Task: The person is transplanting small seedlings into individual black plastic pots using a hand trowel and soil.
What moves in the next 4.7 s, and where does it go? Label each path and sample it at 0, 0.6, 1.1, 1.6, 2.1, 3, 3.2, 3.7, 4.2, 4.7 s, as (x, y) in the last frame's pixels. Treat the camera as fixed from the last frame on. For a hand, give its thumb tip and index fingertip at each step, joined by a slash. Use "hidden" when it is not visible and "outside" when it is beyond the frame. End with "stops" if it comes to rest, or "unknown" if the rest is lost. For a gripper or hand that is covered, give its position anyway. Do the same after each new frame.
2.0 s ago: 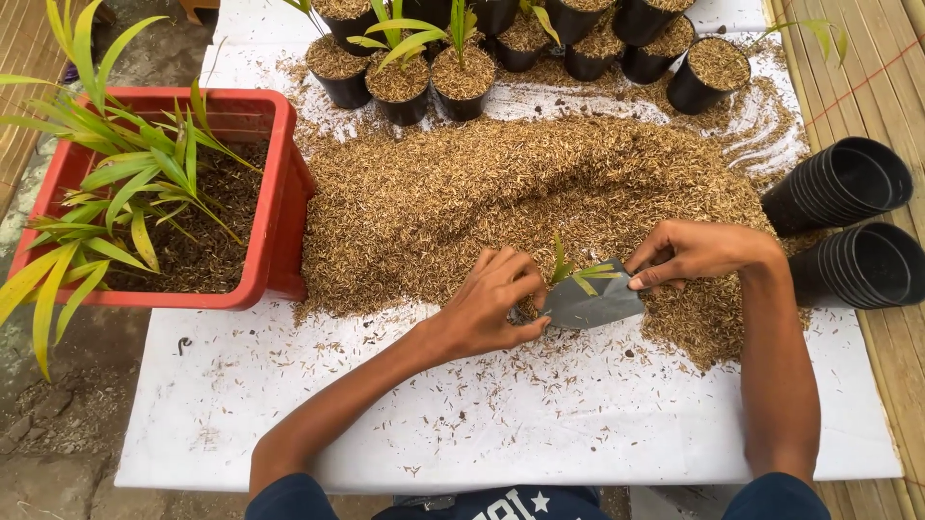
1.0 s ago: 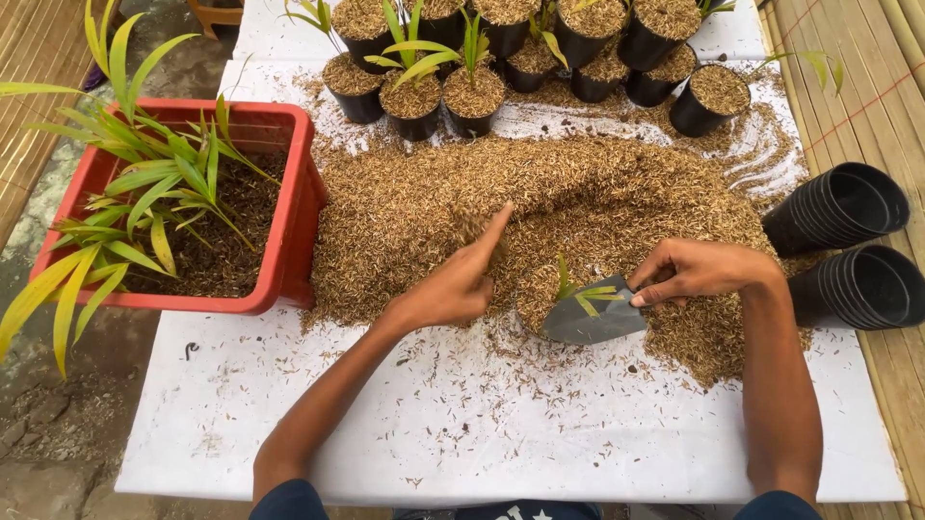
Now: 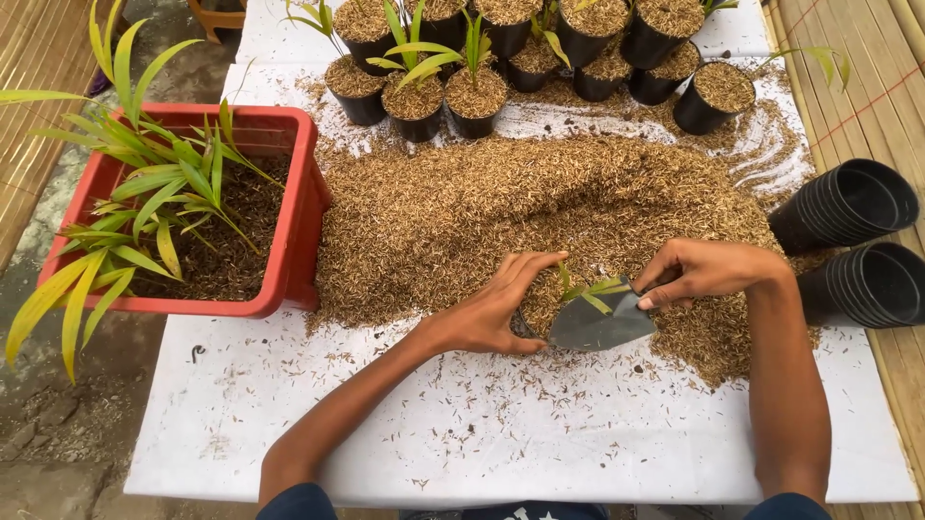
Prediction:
grey hand trowel: (607, 315) (602, 307) (603, 308) (602, 309) (604, 312) (597, 311) (593, 313) (617, 303) (652, 243) (626, 245)
left hand: (543, 353)/(565, 257) (551, 351)/(564, 255) (542, 349)/(560, 255) (551, 352)/(556, 257) (551, 350)/(553, 253) (544, 344)/(557, 266) (551, 345)/(548, 278) (544, 342)/(556, 270) (567, 344)/(568, 270) (567, 344)/(556, 264)
right hand: (645, 310)/(628, 316) (643, 305)/(622, 307) (642, 305)/(620, 306) (640, 308)/(619, 309) (641, 308)/(617, 310) (635, 309)/(613, 306) (632, 311)/(616, 316) (661, 302)/(640, 305) (682, 252)/(694, 271) (658, 255)/(662, 268)

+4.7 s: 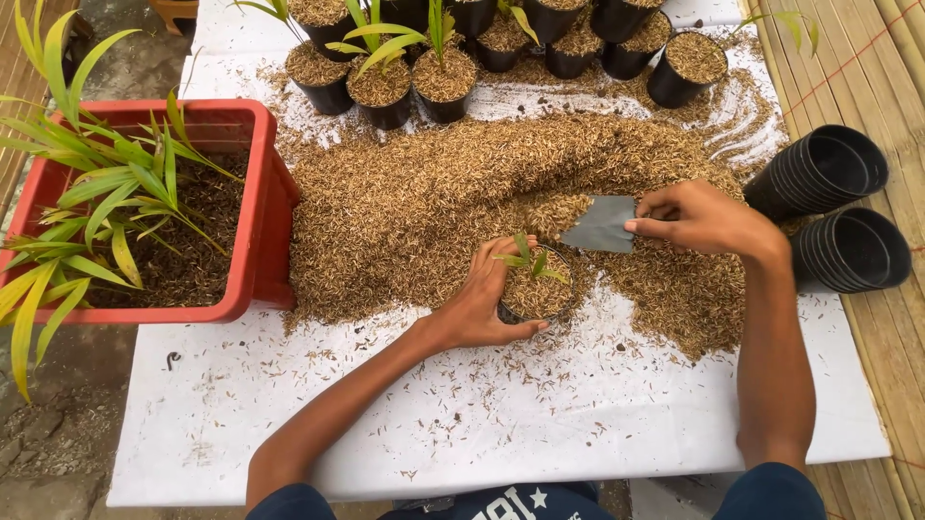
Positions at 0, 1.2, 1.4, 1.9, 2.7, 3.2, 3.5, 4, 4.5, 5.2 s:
grey hand trowel: (603, 224) (622, 260) (619, 263) (605, 249) (597, 280) (595, 257) (640, 222) (596, 211) (600, 216) (614, 233)
left hand: (546, 327)/(533, 246) (544, 324)/(532, 243) (544, 326)/(536, 246) (543, 326)/(526, 236) (544, 330)/(536, 241) (535, 320)/(529, 250) (531, 316)/(525, 242) (517, 315)/(526, 235) (519, 311)/(526, 240) (510, 303)/(520, 236)
right hand: (635, 232)/(639, 245) (660, 267)/(656, 271) (661, 268)/(652, 268) (649, 258)/(638, 248) (634, 275)/(619, 279) (634, 257)/(623, 264) (675, 228)/(682, 241) (630, 225)/(639, 221) (635, 229)/(635, 236) (653, 241)/(649, 244)

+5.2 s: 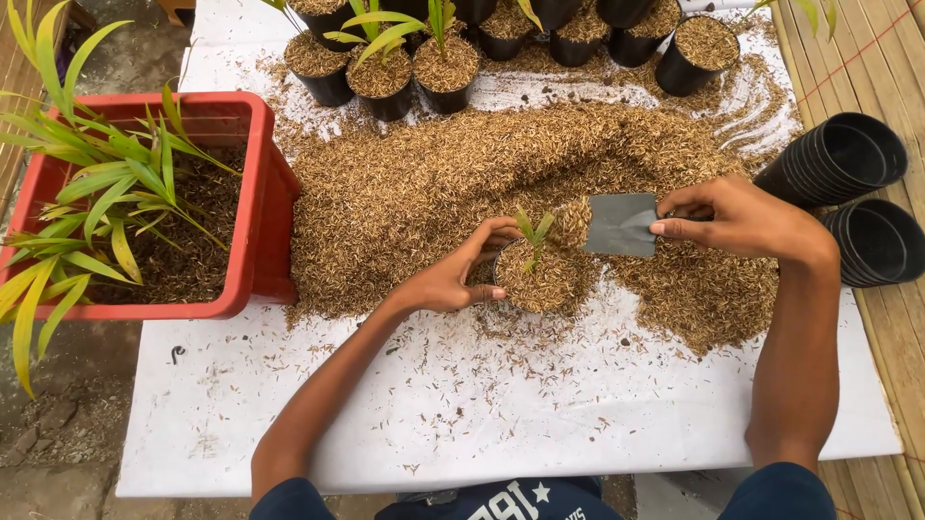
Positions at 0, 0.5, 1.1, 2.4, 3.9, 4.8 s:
grey hand trowel: (619, 225) (618, 225) (613, 225) (591, 213) (585, 208) (612, 227)
left hand: (511, 298)/(521, 229) (506, 288)/(519, 225) (500, 271)/(516, 216) (501, 278)/(514, 226) (523, 269)/(539, 243) (523, 306)/(535, 244)
right hand: (658, 234)/(654, 237) (658, 235)/(652, 239) (655, 235)/(648, 239) (633, 229)/(626, 224) (617, 219)/(623, 219) (646, 234)/(642, 240)

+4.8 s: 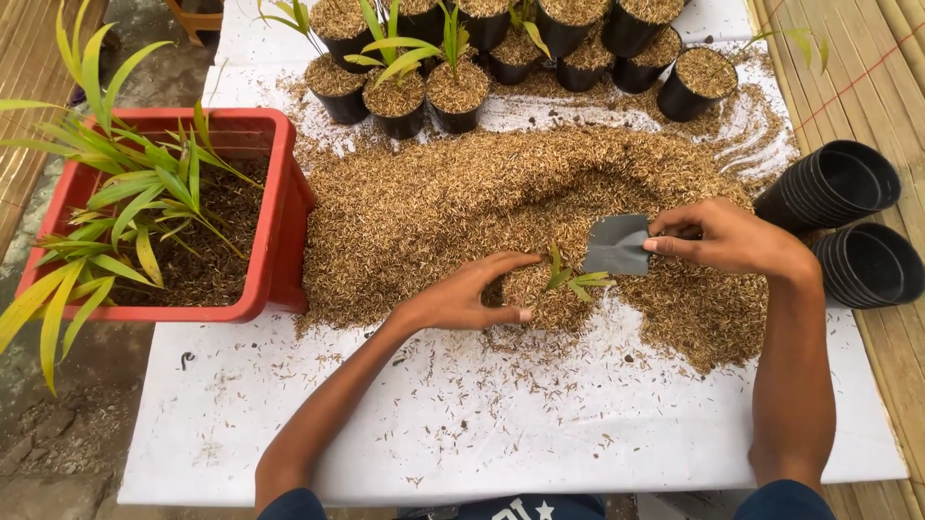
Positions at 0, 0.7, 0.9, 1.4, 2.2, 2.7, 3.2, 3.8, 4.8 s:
left hand: (530, 318)/(542, 259) (527, 333)/(542, 257) (527, 324)/(542, 256) (519, 311)/(537, 255) (513, 320)/(536, 254) (519, 318)/(540, 256) (501, 290)/(531, 245) (506, 277)/(533, 247) (498, 285)/(535, 245)

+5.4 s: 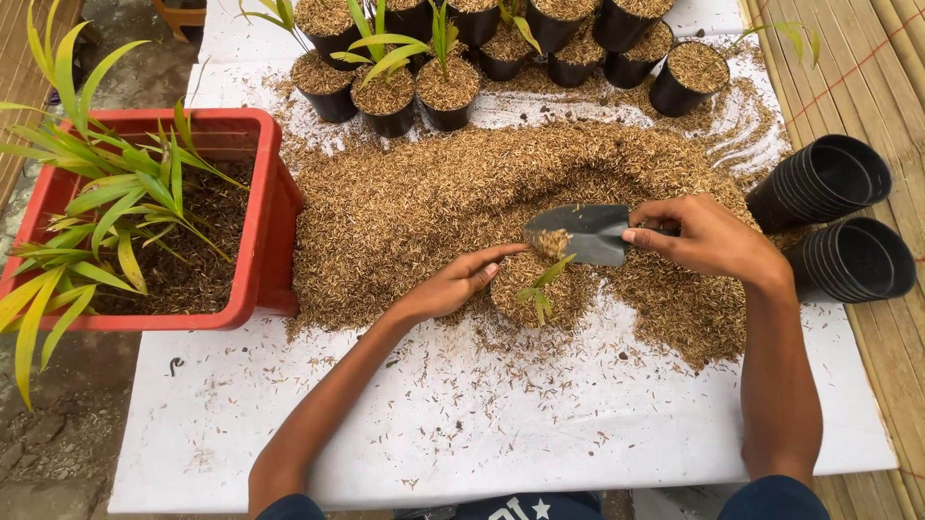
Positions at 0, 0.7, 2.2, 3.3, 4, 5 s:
grey hand trowel: (588, 234) (591, 198) (593, 256) (592, 288) (591, 300) (584, 303)
left hand: (491, 271)/(523, 244) (510, 329)/(534, 251) (517, 332)/(535, 248) (517, 340)/(528, 257) (516, 347)/(535, 259) (516, 349)/(536, 253)
right hand: (628, 242)/(625, 245) (632, 215)/(622, 210) (629, 256)/(622, 265) (622, 285)/(611, 288) (619, 294)/(608, 298) (613, 296)/(602, 297)

